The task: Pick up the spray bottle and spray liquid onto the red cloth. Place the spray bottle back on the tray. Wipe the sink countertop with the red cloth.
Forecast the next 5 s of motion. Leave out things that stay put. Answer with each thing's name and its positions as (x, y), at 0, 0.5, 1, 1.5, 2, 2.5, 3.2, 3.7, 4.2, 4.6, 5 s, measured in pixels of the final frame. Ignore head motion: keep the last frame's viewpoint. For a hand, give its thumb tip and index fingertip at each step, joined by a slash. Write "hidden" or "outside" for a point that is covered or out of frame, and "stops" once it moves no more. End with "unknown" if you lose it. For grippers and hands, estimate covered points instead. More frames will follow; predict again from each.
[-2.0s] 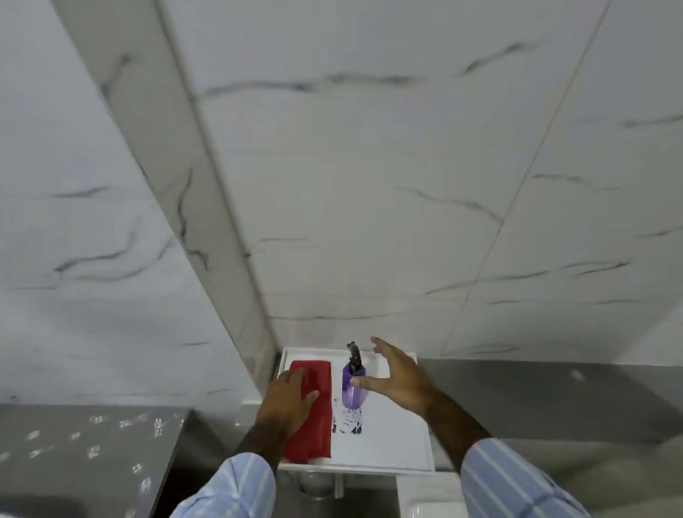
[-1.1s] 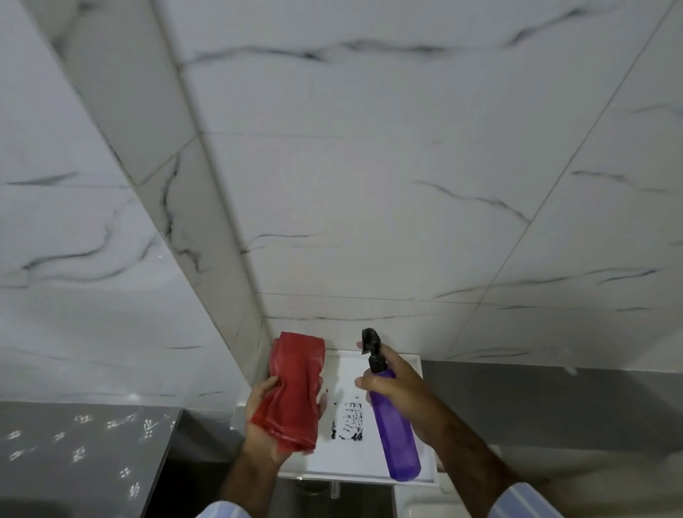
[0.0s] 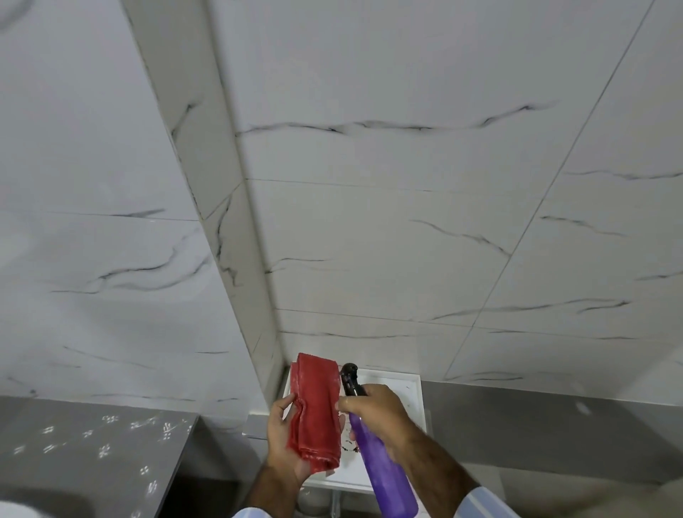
purple spray bottle: (377, 451) (365, 428) (363, 397) (366, 397) (366, 397) hidden hidden hidden hidden hidden hidden
red cloth: (317, 412) (308, 414) (302, 433) (294, 432) (128, 467) outside (22, 420) (5, 448) (5, 454) (83, 436) (93, 452)
left hand: (307, 394)/(332, 399) (299, 398)/(325, 402) (298, 417)/(320, 420) (293, 420)/(310, 413) (123, 472)/(146, 457) outside outside outside outside stops
right hand: (336, 411)/(341, 411) (346, 389)/(344, 377) (342, 377)/(350, 370) (350, 421)/(341, 457) (157, 431)/(164, 420) (32, 417)/(27, 406) (73, 427)/(79, 419) (10, 459)/(5, 436) (9, 464)/(6, 441) (89, 444)/(87, 419) (107, 461)/(94, 438)

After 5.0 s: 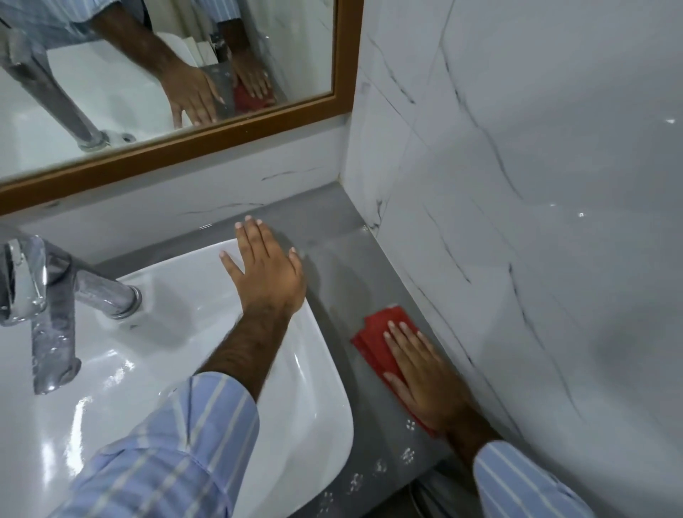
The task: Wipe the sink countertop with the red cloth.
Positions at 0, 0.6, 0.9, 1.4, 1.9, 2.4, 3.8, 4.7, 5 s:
red cloth: (386, 350) (393, 376) (399, 387) (373, 434) (378, 449) (361, 459) outside outside outside
left hand: (290, 249)/(257, 225) (309, 284)/(278, 247) (357, 416)/(322, 365) outside/(156, 464) outside outside outside outside outside
right hand: (389, 370)/(392, 332) (393, 394)/(399, 354) (387, 402)/(405, 366) (366, 459)/(378, 412) (365, 474)/(381, 428) (365, 490)/(373, 437) outside outside outside

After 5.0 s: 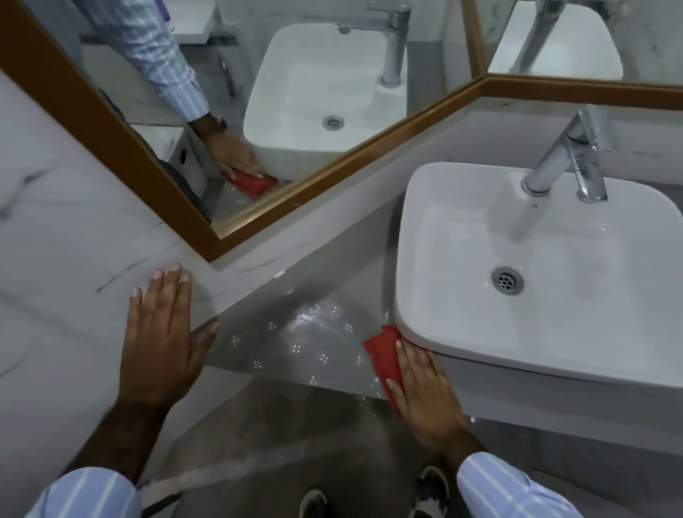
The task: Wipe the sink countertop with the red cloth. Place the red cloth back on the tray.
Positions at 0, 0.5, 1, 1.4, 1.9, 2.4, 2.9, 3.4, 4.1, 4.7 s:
red cloth: (387, 361) (361, 340) (307, 350) (237, 329) (218, 343) (318, 362) (275, 337) (288, 343) (322, 344) (528, 456)
left hand: (217, 322)/(182, 277) (174, 318)/(140, 266) (177, 312)/(150, 265) (178, 311)/(151, 264) (179, 311)/(152, 265) (181, 314)/(150, 265) (186, 313)/(155, 265) (186, 317)/(155, 266) (308, 324)/(295, 321) (492, 430)/(491, 418)
right hand: (392, 378)/(402, 344) (364, 352)/(377, 319) (316, 370)/(312, 332) (239, 348)/(242, 314) (219, 361)/(219, 326) (325, 385)/(324, 345) (276, 364)/(286, 329) (291, 357)/(293, 324) (338, 367)/(354, 365) (582, 497)/(595, 494)

